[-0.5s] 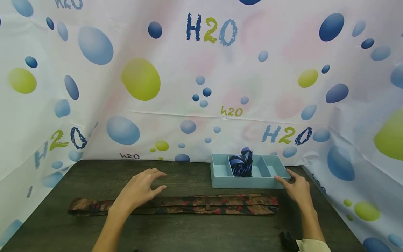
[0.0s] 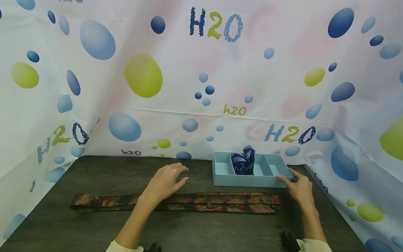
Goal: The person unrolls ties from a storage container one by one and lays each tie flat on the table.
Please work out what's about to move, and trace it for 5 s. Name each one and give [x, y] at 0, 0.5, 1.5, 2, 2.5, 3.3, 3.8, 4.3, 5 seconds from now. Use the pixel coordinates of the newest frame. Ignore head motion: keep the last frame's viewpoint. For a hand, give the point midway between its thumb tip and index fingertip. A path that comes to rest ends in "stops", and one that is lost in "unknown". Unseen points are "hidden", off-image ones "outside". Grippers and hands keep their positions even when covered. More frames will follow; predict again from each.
left hand: [187, 177] [209, 169] [239, 158] [242, 156] [246, 157] [243, 163] stops

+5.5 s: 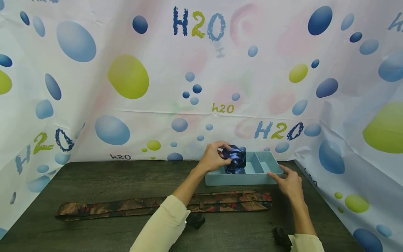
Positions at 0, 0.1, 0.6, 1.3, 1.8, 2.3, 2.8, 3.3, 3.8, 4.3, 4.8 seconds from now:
blue and black striped tie: [235, 159] [234, 159] [229, 158] [217, 180] [204, 197] [189, 209] [186, 217] [190, 220] [192, 218] stops
left hand: [231, 156] [230, 156] [224, 155] [211, 175] [198, 194] [187, 206] [188, 213] [193, 217] [195, 214] [191, 215] [187, 213]
right hand: [276, 170] [276, 170] [275, 169] [275, 169] [275, 169] [276, 166] [239, 174] [195, 208] [198, 213] [210, 219] [217, 227]

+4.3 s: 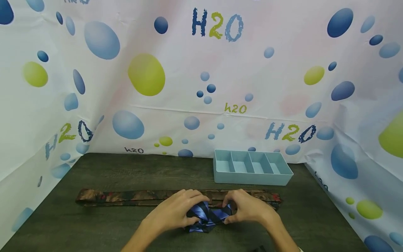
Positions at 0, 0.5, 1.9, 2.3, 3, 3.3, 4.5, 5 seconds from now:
blue and black striped tie: [207, 216] [205, 218] [200, 218] [196, 219] [196, 219] [196, 220] [191, 219] [184, 219]
left hand: [203, 212] [199, 210] [185, 207] [174, 212] [175, 215] [175, 215] [165, 205] [148, 207]
right hand: [222, 216] [228, 225] [233, 226] stops

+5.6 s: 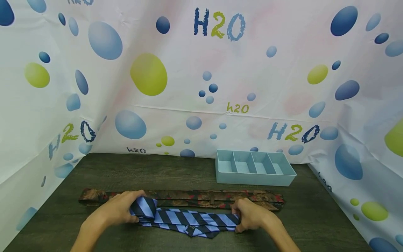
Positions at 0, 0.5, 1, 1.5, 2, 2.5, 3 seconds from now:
blue and black striped tie: [184, 220] [185, 219] [187, 220] [181, 219] [175, 219] stops
left hand: [143, 209] [145, 209] [152, 209] [137, 202] [120, 203] [114, 209] [118, 211]

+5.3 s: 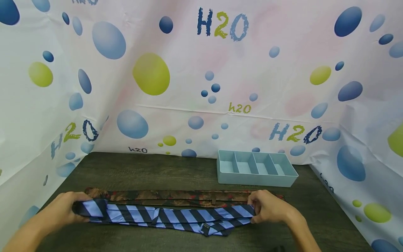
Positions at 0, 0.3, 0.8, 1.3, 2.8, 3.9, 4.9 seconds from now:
blue and black striped tie: [165, 217] [183, 219] [188, 220] [188, 220] [188, 220] [181, 220] [172, 219]
left hand: [91, 213] [108, 214] [119, 217] [121, 217] [122, 212] [98, 213] [66, 218]
right hand: [250, 218] [270, 217] [273, 226] stops

